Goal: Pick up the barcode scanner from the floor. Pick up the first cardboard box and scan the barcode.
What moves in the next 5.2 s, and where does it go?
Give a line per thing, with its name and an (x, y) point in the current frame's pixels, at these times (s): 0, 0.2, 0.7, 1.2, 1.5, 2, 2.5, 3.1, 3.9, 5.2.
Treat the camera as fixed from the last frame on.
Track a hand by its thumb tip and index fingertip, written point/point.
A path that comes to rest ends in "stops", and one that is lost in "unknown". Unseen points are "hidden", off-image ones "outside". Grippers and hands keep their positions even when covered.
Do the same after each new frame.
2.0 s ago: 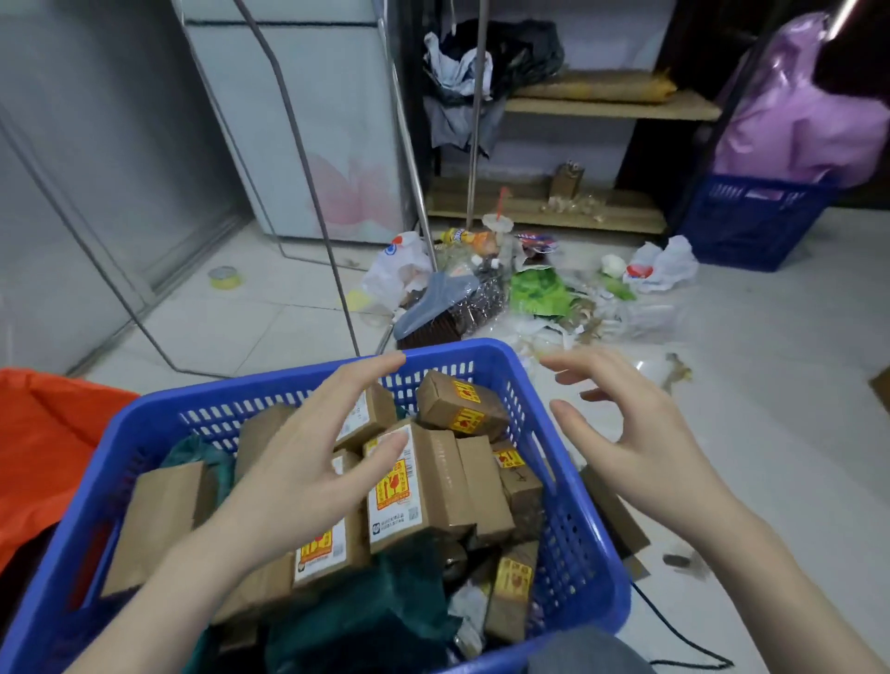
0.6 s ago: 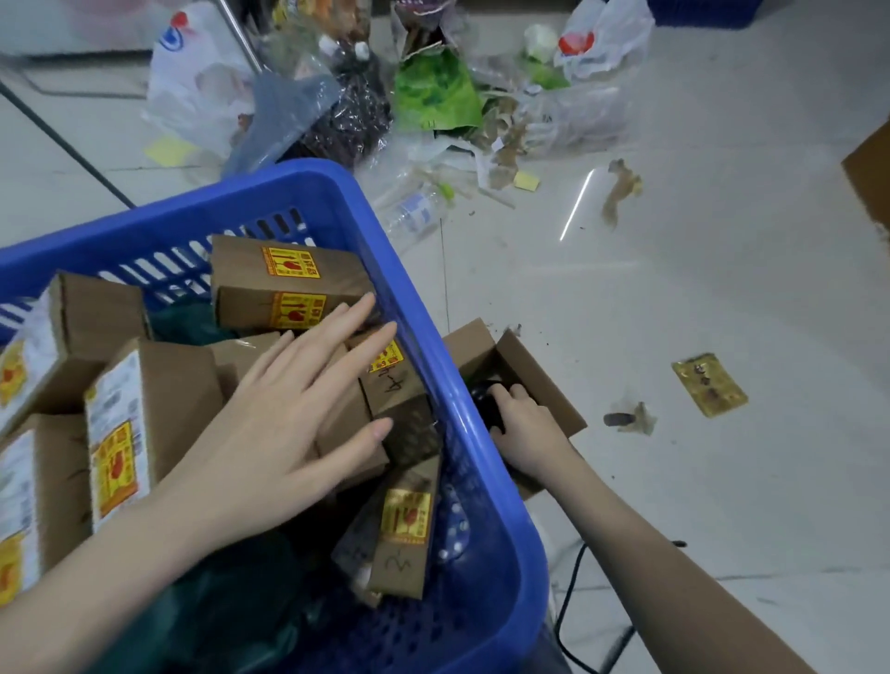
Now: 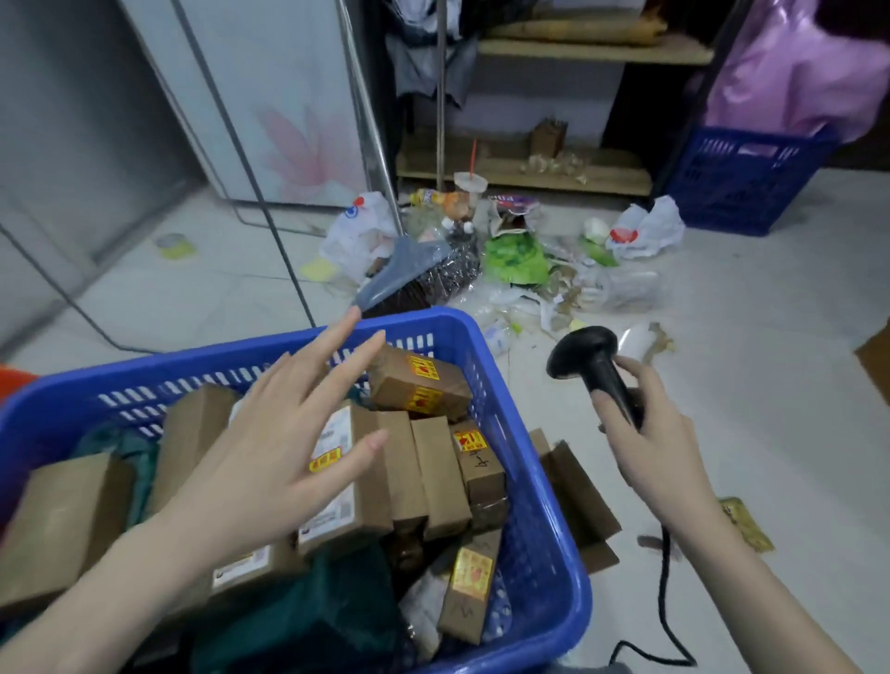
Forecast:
black corded barcode scanner: (601, 375) (568, 335) (331, 402) (356, 422) (361, 429) (340, 373) (269, 363) (156, 374) (193, 399) (188, 404)
small cardboard box with white label and fragile sticker: (348, 479) (348, 479) (348, 479) (348, 479) (337, 474) (279, 408) (211, 380) (137, 365) (131, 369) (119, 372)
left hand: (385, 437)/(388, 331) (263, 458)/(244, 314) (111, 513)/(95, 384) (307, 494)/(304, 456) (315, 469)/(309, 451) (243, 402)/(235, 393) (159, 406)/(146, 350) (126, 382)/(90, 348) (146, 387)/(82, 344) (143, 384)/(87, 351)
right hand: (598, 391)/(601, 353) (560, 349)/(588, 288) (312, 448)/(328, 409) (341, 445)/(346, 431) (333, 454)/(345, 432) (319, 410)/(323, 371) (265, 355)/(256, 348) (184, 356)/(201, 362) (208, 349)/(223, 392) (204, 359)/(222, 412)

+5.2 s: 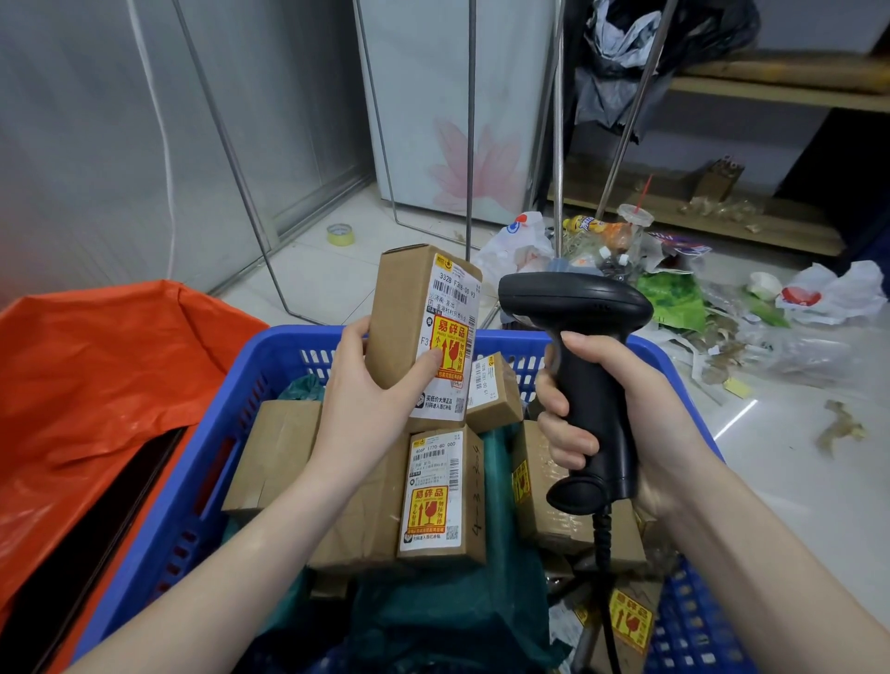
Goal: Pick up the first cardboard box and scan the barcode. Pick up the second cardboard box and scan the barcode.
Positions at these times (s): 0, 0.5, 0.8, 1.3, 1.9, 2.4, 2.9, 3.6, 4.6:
black corded barcode scanner: (588, 378) (590, 381) (591, 384) (601, 382) (614, 376) (605, 460) (595, 475) (508, 465) (530, 473)
small cardboard box with white label and fragile sticker: (426, 335) (425, 335) (424, 336) (425, 338) (473, 350) (556, 469) (562, 488) (575, 508) (575, 508)
left hand: (439, 350)/(392, 312) (440, 352)/(392, 312) (441, 351)/(392, 314) (436, 349)/(390, 315) (454, 362)/(396, 314) (516, 454)/(497, 436) (509, 484)/(495, 442) (444, 478)/(416, 454) (440, 468)/(436, 466)
right hand: (558, 339)/(559, 392) (554, 339)/(554, 387) (552, 343)/(553, 391) (559, 341)/(572, 402) (568, 354)/(555, 371) (564, 428)/(558, 424) (554, 442)/(551, 440) (468, 436)/(470, 439) (494, 445)/(485, 452)

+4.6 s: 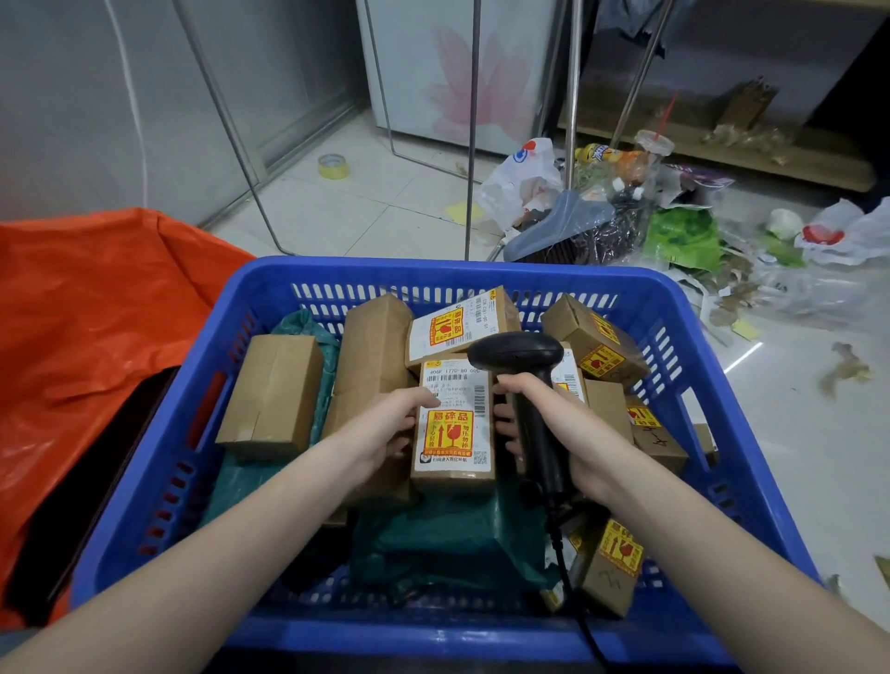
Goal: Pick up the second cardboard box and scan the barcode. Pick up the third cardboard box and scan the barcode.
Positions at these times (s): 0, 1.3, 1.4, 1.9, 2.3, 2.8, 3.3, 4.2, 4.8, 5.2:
black corded barcode scanner: (533, 406) (587, 307) (586, 306) (611, 286) (594, 296) (591, 304) (599, 303) (596, 304) (549, 350) (531, 391)
small cardboard box with white label and fragile sticker: (455, 424) (444, 268) (444, 264) (419, 250) (418, 248) (417, 250) (404, 253) (407, 255) (462, 355) (462, 413)
left hand: (438, 402)/(434, 401) (440, 295)/(413, 257) (438, 292)/(412, 254) (431, 275)/(388, 238) (436, 265)/(387, 229) (435, 264)/(385, 226) (422, 258)/(375, 227) (419, 257)/(388, 241) (433, 337)/(405, 306) (442, 389)/(435, 388)
right hand: (495, 378)/(486, 386) (555, 276)/(520, 278) (544, 272)/(520, 279) (582, 240)/(563, 283) (558, 246)/(544, 292) (548, 255)/(548, 302) (550, 252)/(559, 311) (549, 255)/(553, 306) (514, 313)/(509, 314) (498, 353)/(492, 365)

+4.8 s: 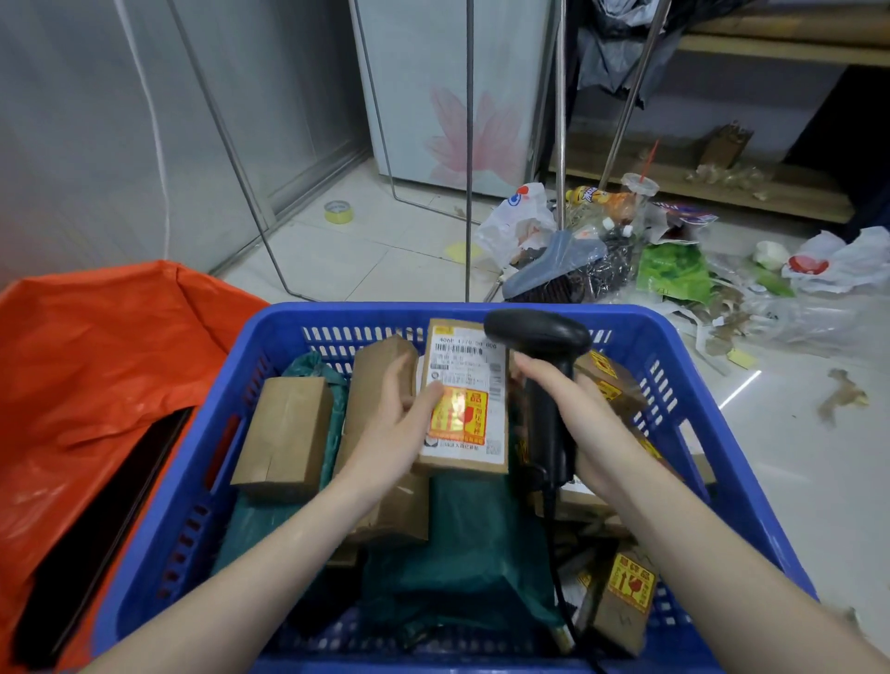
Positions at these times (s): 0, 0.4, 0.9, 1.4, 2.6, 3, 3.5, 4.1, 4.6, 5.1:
black corded barcode scanner: (547, 389) (532, 427) (518, 423) (543, 367) (638, 330) (651, 317) (640, 313) (590, 324) (597, 336) (599, 342)
small cardboard box with white label and fragile sticker: (466, 396) (468, 450) (450, 462) stops
small labelled cardboard box marked 1-4-4043: (484, 366) (484, 366) (484, 366) (466, 362) (526, 358) (561, 373) (516, 325) (456, 339) (442, 330) (441, 328)
left hand: (438, 379)/(411, 349) (447, 426)/(441, 425) (442, 426)/(423, 414) (431, 354)/(426, 355) (492, 357)/(457, 359) (508, 382)/(479, 379) (495, 332)/(458, 315) (429, 275)/(468, 314) (402, 262)/(445, 293) (399, 262)/(441, 290)
right hand: (513, 356)/(509, 355) (500, 392)/(494, 402) (487, 393)/(483, 396) (516, 340)/(515, 346) (612, 292)/(591, 295) (626, 286)/(604, 288) (610, 278)/(584, 287) (556, 289)/(520, 307) (550, 298)/(557, 336) (544, 311)/(556, 348)

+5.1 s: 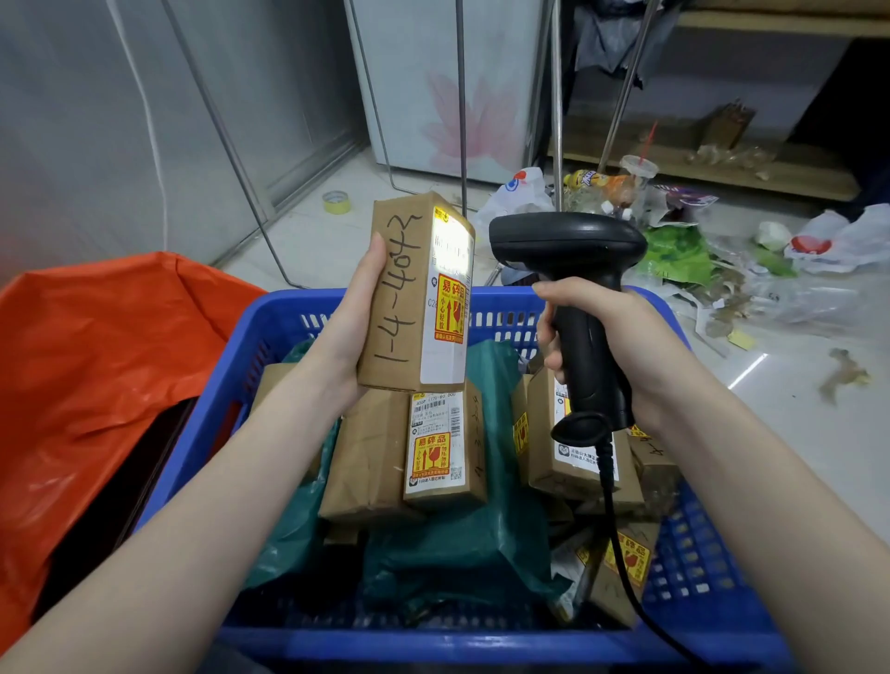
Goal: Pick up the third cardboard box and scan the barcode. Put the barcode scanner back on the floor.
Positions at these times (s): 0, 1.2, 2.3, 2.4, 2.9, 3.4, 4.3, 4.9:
black corded barcode scanner: (583, 314) (590, 310) (575, 304) (584, 308) (536, 331) (522, 350) (664, 404) (597, 418)
small cardboard box with white label and fragile sticker: (570, 442) (570, 442) (570, 442) (570, 442) (570, 442) (570, 442) (577, 428) (534, 423)
small labelled cardboard box marked 1-4-4043: (417, 293) (419, 291) (460, 307) (441, 292) (469, 323) (469, 354) (454, 345) (454, 345)
left hand: (388, 242)/(431, 270) (386, 244)/(430, 270) (415, 273)/(384, 261) (398, 272)/(380, 271) (434, 319)/(424, 319) (430, 344)/(422, 349) (568, 419)/(542, 384) (546, 420)/(514, 370)
right hand: (529, 285)/(541, 321) (541, 282)/(533, 306) (533, 282)/(526, 288) (543, 285)/(541, 289) (503, 315)/(503, 315) (491, 333)/(497, 337) (616, 388)/(611, 394) (553, 406)/(549, 404)

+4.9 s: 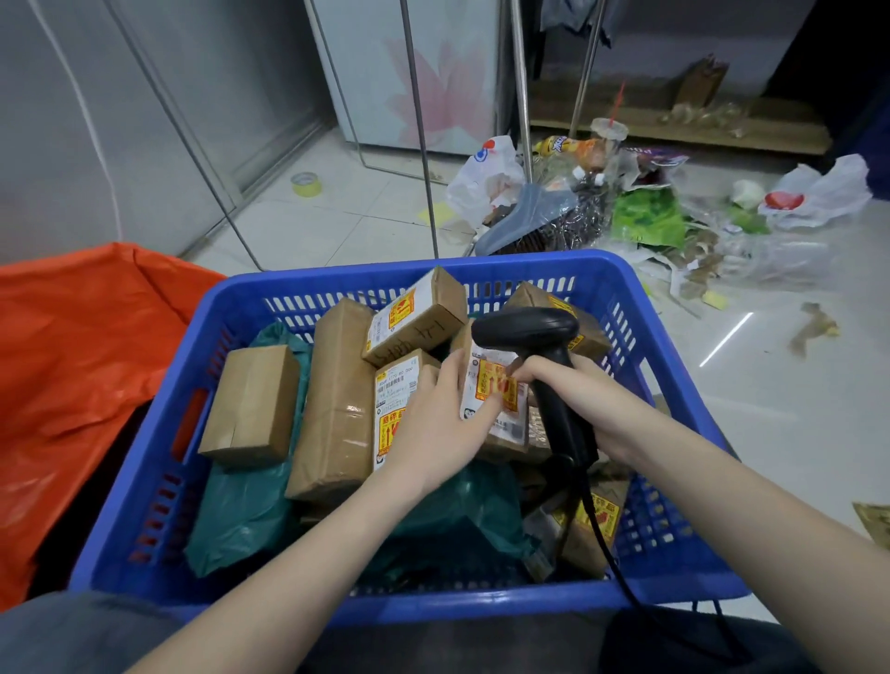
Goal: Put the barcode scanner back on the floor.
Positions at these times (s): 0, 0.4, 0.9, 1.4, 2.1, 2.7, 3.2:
black corded barcode scanner: (547, 378) (535, 375) (688, 267) (871, 375) (694, 475) (693, 474) (738, 478)
left hand: (501, 384)/(471, 337) (479, 412)/(460, 359) (546, 342)/(547, 293) (700, 403)/(699, 363) (696, 398)/(689, 358) (702, 392)/(696, 347) (708, 319)/(705, 251)
right hand: (506, 370)/(505, 369) (494, 355)/(495, 355) (624, 245)/(651, 230) (822, 364)/(830, 355) (697, 492)/(693, 463) (686, 485)/(679, 449) (744, 402)/(730, 372)

